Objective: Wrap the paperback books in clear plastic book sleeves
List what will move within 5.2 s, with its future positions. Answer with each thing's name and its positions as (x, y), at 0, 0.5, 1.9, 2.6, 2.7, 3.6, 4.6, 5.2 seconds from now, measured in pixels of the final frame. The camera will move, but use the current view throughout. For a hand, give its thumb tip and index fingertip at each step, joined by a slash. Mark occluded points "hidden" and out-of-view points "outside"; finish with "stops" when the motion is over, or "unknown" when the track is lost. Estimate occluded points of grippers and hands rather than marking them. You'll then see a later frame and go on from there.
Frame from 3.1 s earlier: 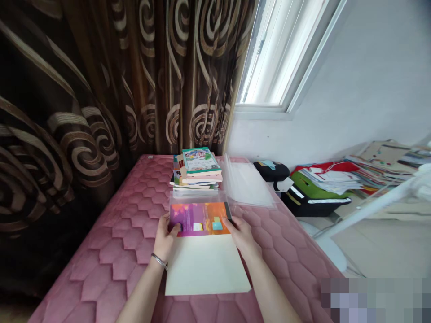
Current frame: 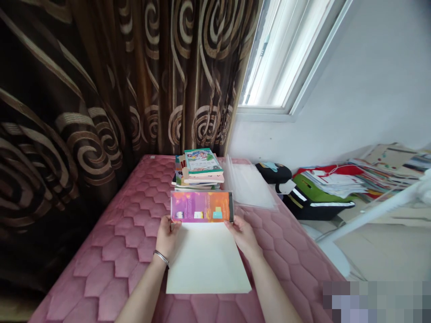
orange and purple paperback in clear sleeve: (205, 240) (205, 240) (205, 243) (204, 240) (204, 241) (202, 270) (203, 273) (203, 275)
left hand: (182, 220)/(176, 220) (181, 219)/(175, 221) (178, 221)/(171, 213) (218, 298)/(219, 274) (215, 291)/(221, 272) unknown
right hand: (223, 220)/(222, 220) (222, 222)/(223, 222) (223, 220)/(221, 218) (223, 220)/(220, 217) (223, 220)/(220, 217) (224, 242)/(223, 242) (223, 241)/(222, 232) (224, 240)/(222, 232)

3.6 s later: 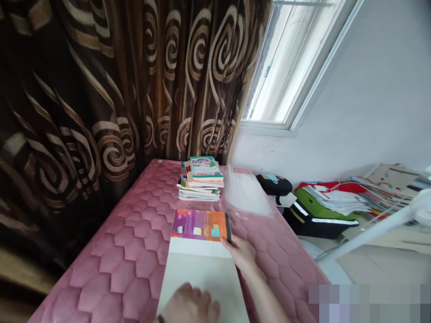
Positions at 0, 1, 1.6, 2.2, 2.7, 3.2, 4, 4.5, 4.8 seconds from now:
right hand: (221, 237)/(220, 239) (221, 238)/(220, 231) (222, 238)/(221, 231) (195, 227)/(198, 218) unknown

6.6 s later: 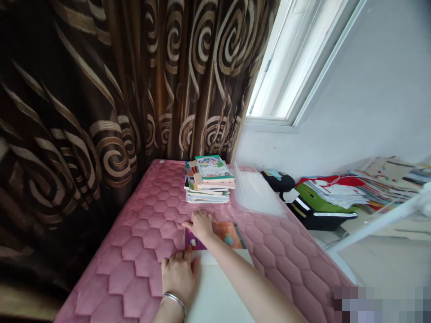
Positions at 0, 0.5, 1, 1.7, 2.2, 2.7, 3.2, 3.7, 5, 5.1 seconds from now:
orange and purple paperback in clear sleeve: (214, 274) (214, 274) (218, 276) (222, 278) (217, 276) (214, 273) (215, 273) (215, 272) (215, 269) (215, 269)
left hand: (194, 256)/(191, 248) (193, 257)/(192, 259) (193, 255)/(192, 257) (194, 256)/(192, 256) (243, 262)/(242, 248) (247, 264)/(242, 250) stops
right hand: (183, 221)/(192, 219) (181, 225)/(192, 223) (183, 244)/(191, 240) (225, 252)/(219, 243) (245, 246)/(243, 249) (234, 221)/(240, 225) (238, 234)/(245, 234) (241, 239)/(246, 240) (236, 221)/(240, 225) (236, 222)/(237, 222)

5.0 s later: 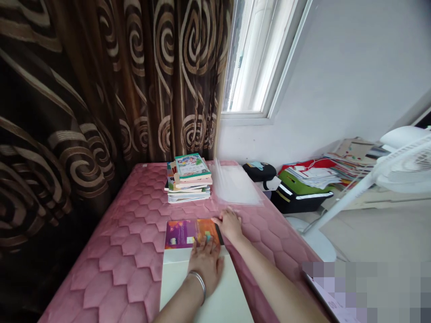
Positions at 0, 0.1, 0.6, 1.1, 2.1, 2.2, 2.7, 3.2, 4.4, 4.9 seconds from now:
orange and purple paperback in clear sleeve: (195, 266) (195, 266) (200, 271) (199, 274) (198, 272) (198, 272) (198, 270) (199, 270) (210, 248) (212, 245)
left hand: (222, 256)/(220, 244) (222, 256)/(220, 244) (206, 245)/(203, 231) (187, 240)/(185, 225) (183, 238)/(173, 215) (181, 237)/(171, 214) (213, 311)/(220, 297) (221, 318)/(222, 305) (167, 260)/(183, 254) (232, 251)/(221, 231)
right hand: (216, 217)/(220, 219) (215, 218)/(217, 218) (213, 233)/(209, 224) (194, 231)/(192, 224) (208, 230)/(208, 220) (207, 230)/(208, 220) (201, 228)/(204, 222) (193, 231)/(193, 221) (235, 236)/(237, 237) (240, 227)/(231, 231)

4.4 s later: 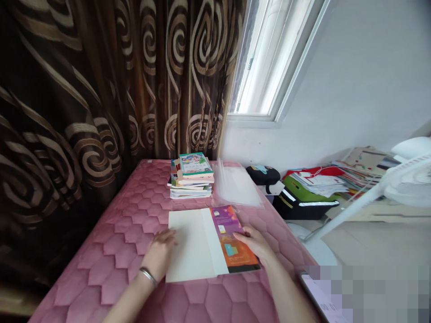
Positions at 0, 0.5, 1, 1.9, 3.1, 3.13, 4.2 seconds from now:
orange and purple paperback in clear sleeve: (207, 242) (210, 240) (191, 244) (188, 243) (191, 244) stops
left hand: (166, 250)/(182, 246) (229, 246)/(219, 227) (210, 266)/(212, 244) (168, 243)/(167, 238) (169, 240)/(170, 237) stops
right hand: (233, 233)/(235, 234) (238, 225)/(229, 229) unknown

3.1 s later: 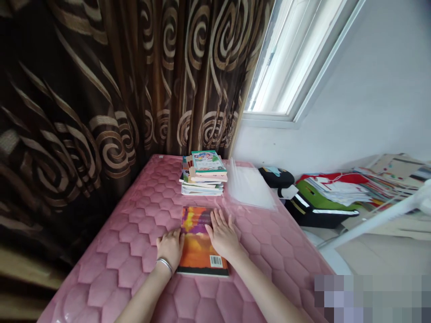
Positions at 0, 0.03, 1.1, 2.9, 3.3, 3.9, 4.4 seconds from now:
orange and purple paperback in clear sleeve: (202, 240) (202, 240) (202, 240) (201, 235) (199, 234) (208, 239) (210, 236)
left hand: (180, 234)/(181, 231) (181, 234)/(181, 231) (180, 233)/(181, 231) (187, 238)/(183, 241) (217, 242)/(218, 236) (190, 232)/(188, 224) (192, 229)/(191, 219)
right hand: (205, 225)/(210, 212) (204, 227)/(210, 214) (202, 223)/(207, 210) (203, 236)/(198, 228) (220, 210)/(203, 217) unknown

